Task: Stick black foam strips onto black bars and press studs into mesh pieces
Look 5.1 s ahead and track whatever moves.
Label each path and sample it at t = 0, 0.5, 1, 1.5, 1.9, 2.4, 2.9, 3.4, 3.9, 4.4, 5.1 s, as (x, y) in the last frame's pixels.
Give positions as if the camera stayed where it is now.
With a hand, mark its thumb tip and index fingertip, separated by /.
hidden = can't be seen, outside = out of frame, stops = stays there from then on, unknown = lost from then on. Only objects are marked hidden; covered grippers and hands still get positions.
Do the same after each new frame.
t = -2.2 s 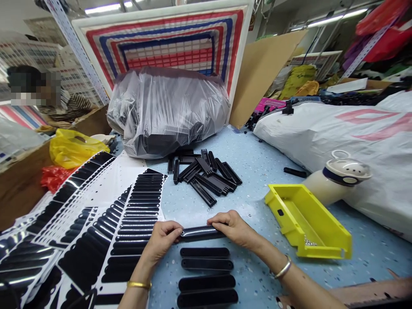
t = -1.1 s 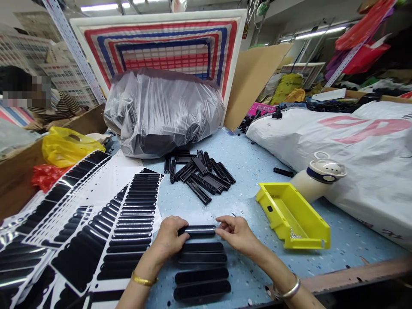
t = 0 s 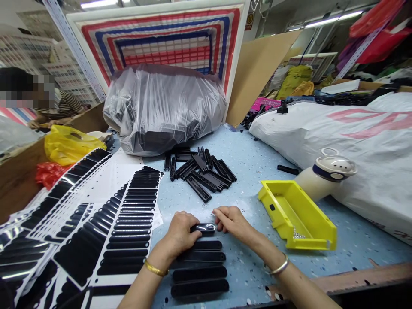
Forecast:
black bar with foam strip: (200, 228) (202, 229) (197, 229) (197, 229) (201, 229) (194, 229) (187, 230) (185, 230) (193, 237) hidden hidden
bunch of foam-covered black bars: (200, 269) (200, 269) (200, 269) (200, 269) (200, 269) (200, 269) (200, 269) (200, 269) (197, 271) (195, 246) (189, 241)
left hand: (199, 233)/(201, 232) (199, 233)/(200, 232) (196, 231)/(196, 230) (194, 231)/(197, 223) (200, 223)/(192, 229) (179, 210)/(181, 219) (176, 225)/(178, 236) (174, 228)/(178, 236) (180, 293)/(177, 248) (174, 290)/(175, 269) (168, 253)/(167, 241)
right hand: (212, 211)/(214, 225) (209, 219)/(216, 232) (198, 224)/(209, 230) (214, 205)/(219, 220) (212, 218)/(218, 232) (218, 208)/(220, 222) (186, 220)/(196, 228) (180, 221)/(189, 229) (197, 253)/(198, 232) (199, 221)/(206, 231) (194, 230)/(193, 222)

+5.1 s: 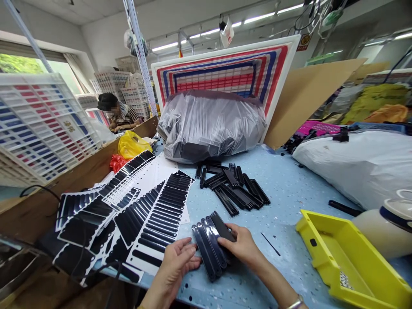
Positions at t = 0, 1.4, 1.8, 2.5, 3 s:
bunch of foam-covered black bars: (213, 245) (207, 243) (188, 239) outside outside
left hand: (195, 244)/(192, 238) (195, 245)/(195, 233) (184, 229)/(191, 233) outside outside
right hand: (218, 238)/(217, 232) (210, 242)/(211, 242) (186, 249)/(188, 245) unknown

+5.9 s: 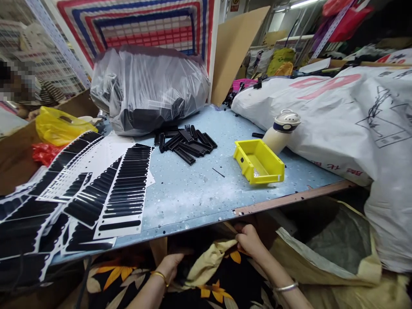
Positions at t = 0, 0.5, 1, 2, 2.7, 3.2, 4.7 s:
beige cloth bag: (211, 257) (195, 251) hidden hidden hidden hidden hidden
black mesh bar: hidden hidden hidden (177, 178) (174, 180) (173, 186) (185, 192)
black mesh bar: hidden hidden hidden (187, 164) (193, 171) (196, 194) (195, 194)
black mesh bar: hidden hidden hidden (178, 157) (171, 166) stops
right hand: (234, 239)/(230, 240) (242, 229)/(234, 225) unknown

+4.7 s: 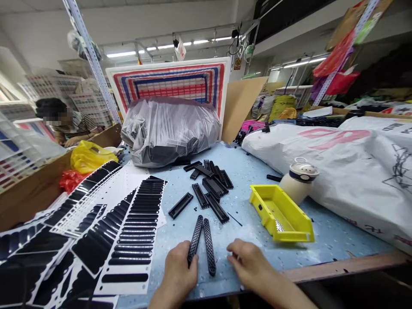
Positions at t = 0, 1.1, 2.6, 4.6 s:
black mesh bar: (195, 239) (199, 241) (206, 234) (196, 245)
black mesh bar: (209, 246) (209, 246) (212, 233) (195, 253)
black mesh bar: (181, 205) (189, 225) (197, 232) (195, 236)
left hand: (191, 255)/(193, 251) (181, 241)/(184, 231) (183, 245)/(186, 243) (181, 235)/(180, 236)
right hand: (230, 251)/(225, 253) (214, 247)/(210, 254) (218, 229)/(209, 217) (205, 233)/(211, 244)

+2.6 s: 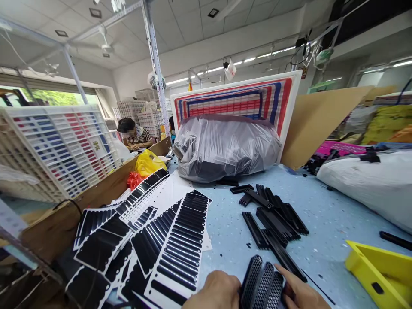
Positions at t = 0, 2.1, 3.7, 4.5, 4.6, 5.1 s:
black mesh bar: (264, 288) (253, 299) (253, 291) (246, 275) stops
black mesh bar: (276, 292) outside outside outside outside (248, 299)
black mesh bar: (251, 280) (252, 285) (244, 263) stops
left hand: (234, 290)/(237, 288) (232, 275)/(228, 274) (230, 287)/(232, 276) (222, 267)/(222, 270) (223, 291)/(223, 281) (224, 280)/(223, 278)
right hand: (284, 290)/(266, 264) (267, 287)/(275, 308) (273, 295)/(269, 288) (277, 294)/(272, 283) outside/(279, 297) (274, 305)/outside

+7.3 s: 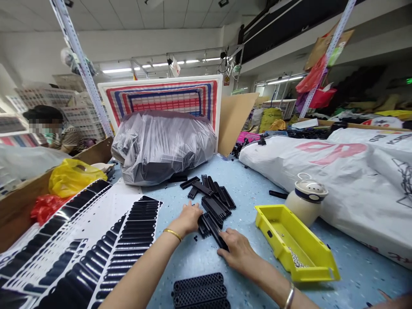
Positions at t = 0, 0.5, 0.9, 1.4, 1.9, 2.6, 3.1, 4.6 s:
black mesh bar: (200, 294) (200, 294) (200, 294) (200, 294) (200, 294) (200, 294) (200, 298) (202, 306)
black mesh bar: (205, 306) (205, 306) (205, 306) (205, 306) (205, 306) (205, 306) outside outside
black mesh bar: (202, 225) (175, 247) (175, 246) (199, 265) (192, 266) (195, 268) (199, 274) (198, 278)
black mesh bar: (215, 232) (214, 229) (214, 228) (217, 228) (210, 239) (194, 258) (198, 263) (197, 268)
left hand: (193, 225)/(202, 221) (186, 246)/(180, 242) (183, 236)/(179, 241) (198, 267)/(198, 260) (183, 235)/(186, 227) (179, 249)/(174, 262) (177, 258)/(182, 252) (168, 268)/(171, 258)
right hand: (221, 251)/(219, 244) (218, 241)/(218, 239) (216, 243)/(220, 238) (224, 238)/(219, 232) (220, 245)/(210, 248) (205, 248)/(214, 260) (208, 241)/(204, 255) (281, 243)/(278, 247)

